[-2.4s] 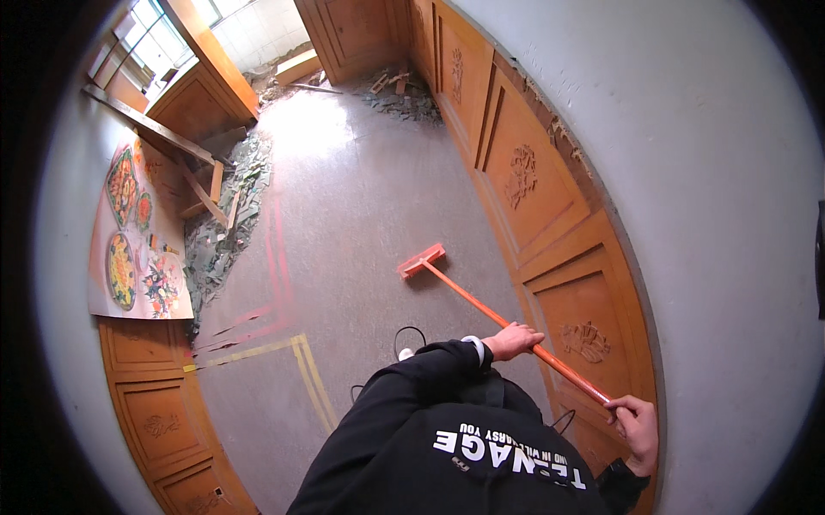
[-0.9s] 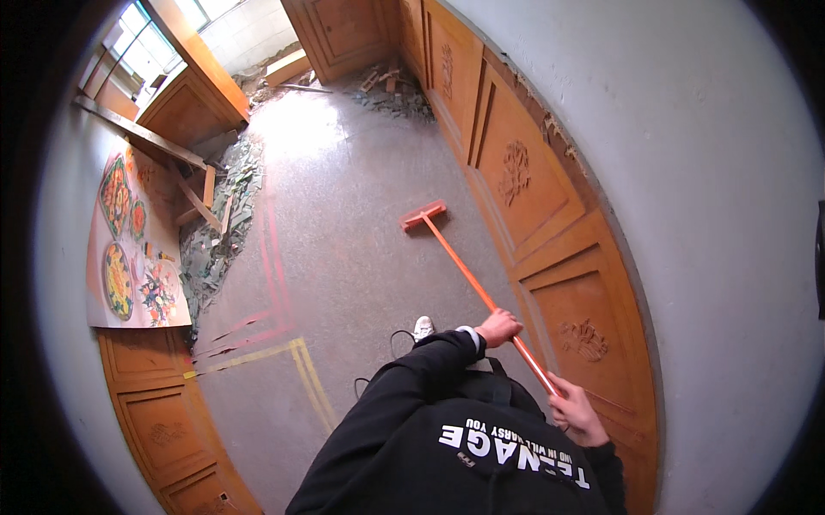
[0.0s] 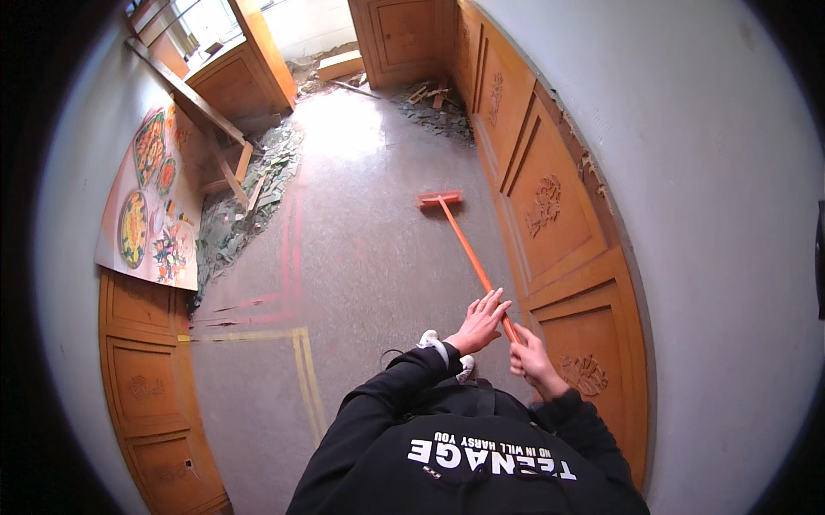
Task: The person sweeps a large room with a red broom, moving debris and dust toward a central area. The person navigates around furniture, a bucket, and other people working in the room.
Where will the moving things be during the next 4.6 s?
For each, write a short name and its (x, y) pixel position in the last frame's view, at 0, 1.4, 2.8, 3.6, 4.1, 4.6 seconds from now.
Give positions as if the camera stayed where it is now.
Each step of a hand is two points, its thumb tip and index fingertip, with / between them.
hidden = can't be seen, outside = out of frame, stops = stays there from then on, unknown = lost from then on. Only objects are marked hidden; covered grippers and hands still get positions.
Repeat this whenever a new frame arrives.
red long-handled broom: (473, 260) (447, 224) (419, 169) (439, 214) (446, 308) (444, 351)
left hand: (496, 336)/(508, 303) (443, 320)/(447, 295) (362, 283)/(365, 270) (447, 279)/(463, 242) (480, 372)/(483, 364) (469, 398)/(474, 393)
right hand: (511, 348)/(514, 323) (471, 306)/(480, 282) (438, 226)/(447, 209) (510, 338)/(514, 314) (506, 465)/(517, 433) (488, 491)/(495, 469)

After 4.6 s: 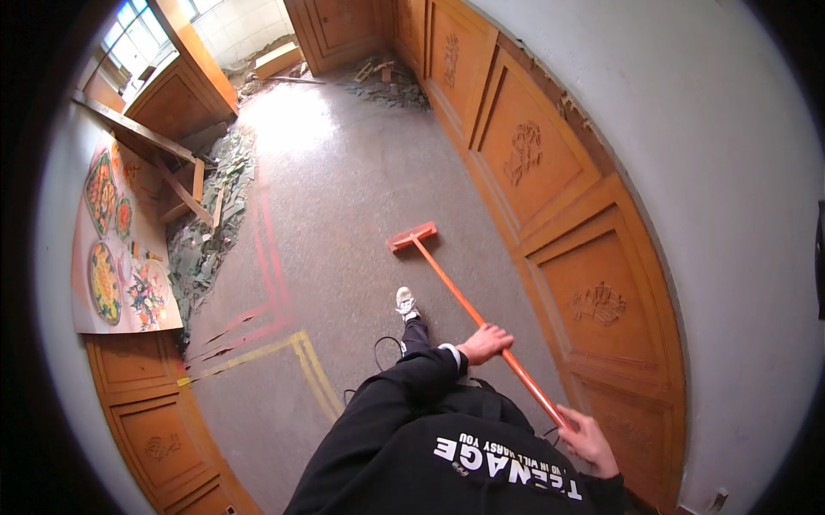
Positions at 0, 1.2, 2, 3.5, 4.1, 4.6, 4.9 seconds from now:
red long-handled broom: (469, 309) (439, 275) (390, 185) (344, 178) (384, 174) (376, 169) (375, 146)
left hand: (501, 352)/(505, 345) (480, 329)/(482, 321) (438, 271)/(433, 238) (332, 273)/(328, 266) (370, 253)/(365, 250) (376, 246)/(369, 242) (380, 206)/(376, 203)
right hand: (561, 433)/(558, 410) (500, 376)/(498, 352) (432, 255)/(437, 234) (352, 232)/(336, 232) (385, 227)/(381, 224) (387, 239)/(379, 235) (382, 196)/(376, 190)

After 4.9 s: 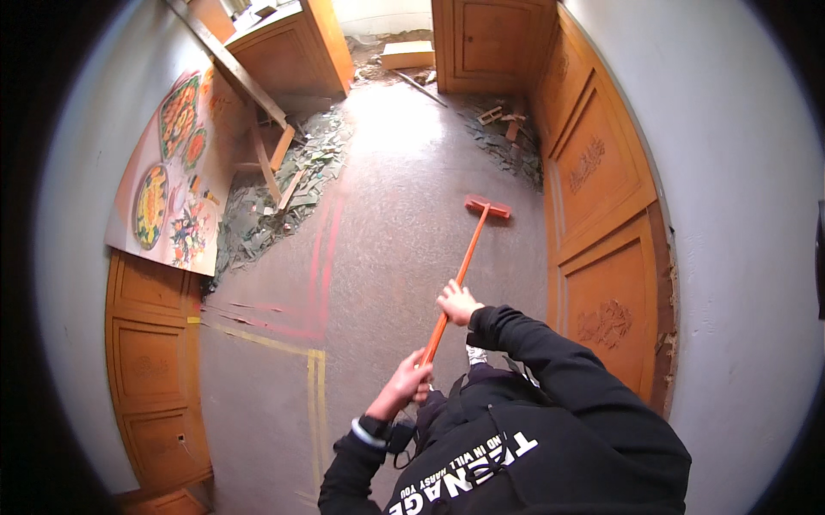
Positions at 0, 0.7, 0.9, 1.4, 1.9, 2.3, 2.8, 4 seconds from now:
red long-handled broom: (463, 270) (472, 239) (465, 255) (470, 233) (471, 222) (459, 244) (458, 237) (468, 246)
left hand: (434, 368)/(433, 351) (459, 328)/(455, 315) (451, 356)/(442, 334) (462, 317)/(458, 301) (467, 303)/(462, 289) (437, 331)/(427, 310) (434, 313)/(426, 297) (407, 268)/(414, 263)
right hand: (447, 316)/(444, 306) (463, 288)/(458, 279) (453, 308)/(447, 302) (463, 281)/(458, 273) (463, 266)/(458, 257) (441, 293)/(437, 287) (437, 293)/(435, 289) (473, 329)/(490, 312)

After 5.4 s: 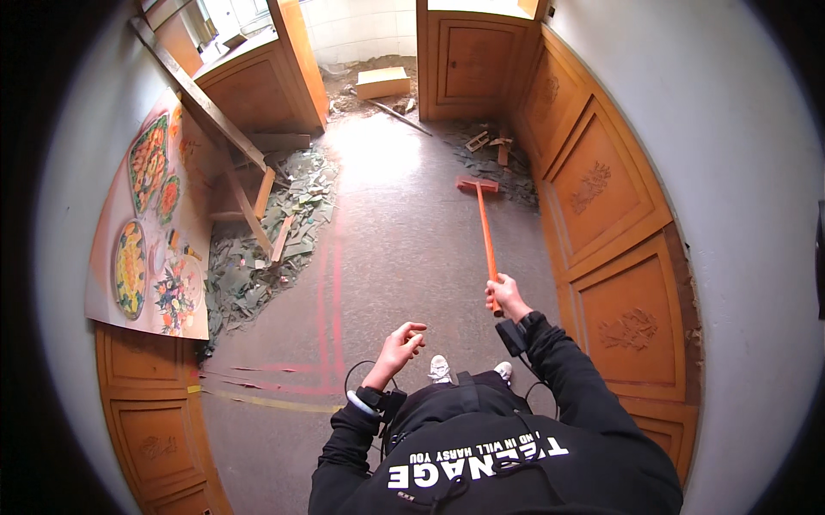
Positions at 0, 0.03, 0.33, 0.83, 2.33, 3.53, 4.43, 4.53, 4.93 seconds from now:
red long-handled broom: (489, 245) (488, 242) (476, 276) (527, 285) (518, 377) (483, 362) (474, 364) (470, 354) (460, 399)
left hand: (418, 337)/(423, 329) (419, 337)/(423, 329) (413, 337)/(417, 329) (443, 332)/(449, 326) (552, 361)/(544, 360) (513, 341)/(505, 339) (502, 336)/(503, 333) (501, 328)/(501, 325) (485, 372)/(481, 371)
right hand: (486, 290)/(489, 285) (486, 284)/(489, 280) (468, 324)/(477, 306) (545, 358)/(552, 338) (650, 405)/(641, 396) (652, 342)/(641, 342) (649, 306)/(638, 307) (649, 299)/(639, 300) (581, 283)/(568, 287)

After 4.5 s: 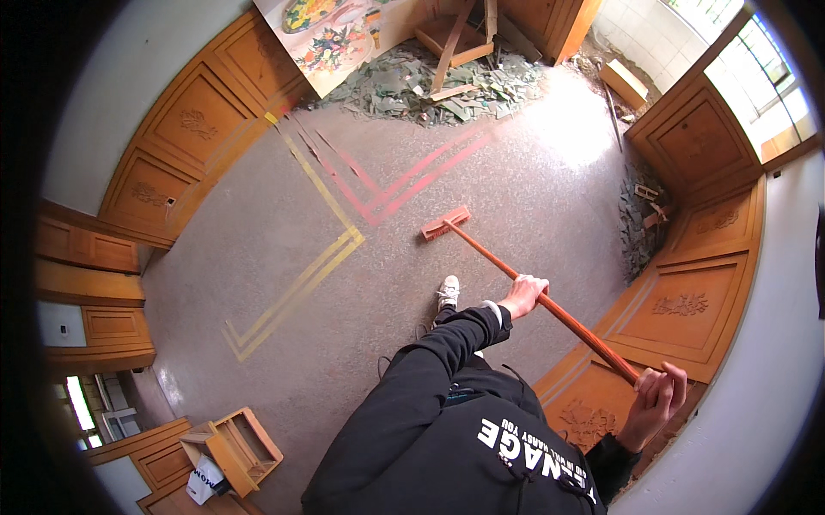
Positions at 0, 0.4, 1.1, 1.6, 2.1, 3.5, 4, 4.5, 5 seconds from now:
red long-handled broom: (512, 274) (464, 296) (499, 221) (475, 230) (572, 214) (565, 245) (447, 351) (440, 389) (386, 314)
left hand: (538, 297)/(542, 295) (491, 312)/(489, 308) (524, 251)/(526, 249) (468, 252)/(472, 247) (547, 236)/(555, 229) (582, 253)/(575, 246) (484, 324)/(469, 317) (455, 338)/(445, 343) (415, 269)/(404, 273)
right hand: (672, 375)/(668, 364) (648, 304)/(638, 294) (678, 267)/(670, 254) (620, 202)/(608, 194) (700, 217)/(694, 207) (721, 200)/(713, 196) (578, 252)/(569, 258) (496, 261)/(490, 272) (448, 159)/(441, 170)

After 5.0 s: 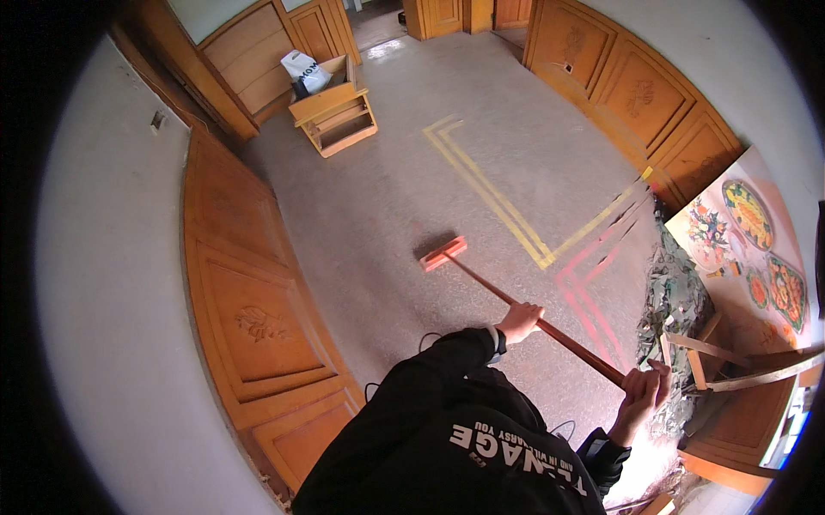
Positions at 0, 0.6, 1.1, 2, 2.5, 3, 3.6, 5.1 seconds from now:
red long-handled broom: (513, 304) (486, 311) (480, 328) (561, 235) (467, 247) (505, 174) (417, 186) (507, 92)
left hand: (537, 327)/(535, 317) (513, 326)/(509, 309) (509, 338)/(502, 326) (579, 268)/(580, 251) (492, 271)/(474, 250) (538, 206)/(534, 185) (451, 215)/(435, 196) (533, 133)/(527, 115)
right hand: (654, 368)/(647, 363) (636, 330)/(626, 325) (633, 340)/(622, 336) (700, 250)/(692, 244) (576, 222)/(568, 223) (637, 136)/(628, 131) (515, 134)/(508, 136) (600, 52)/(593, 52)

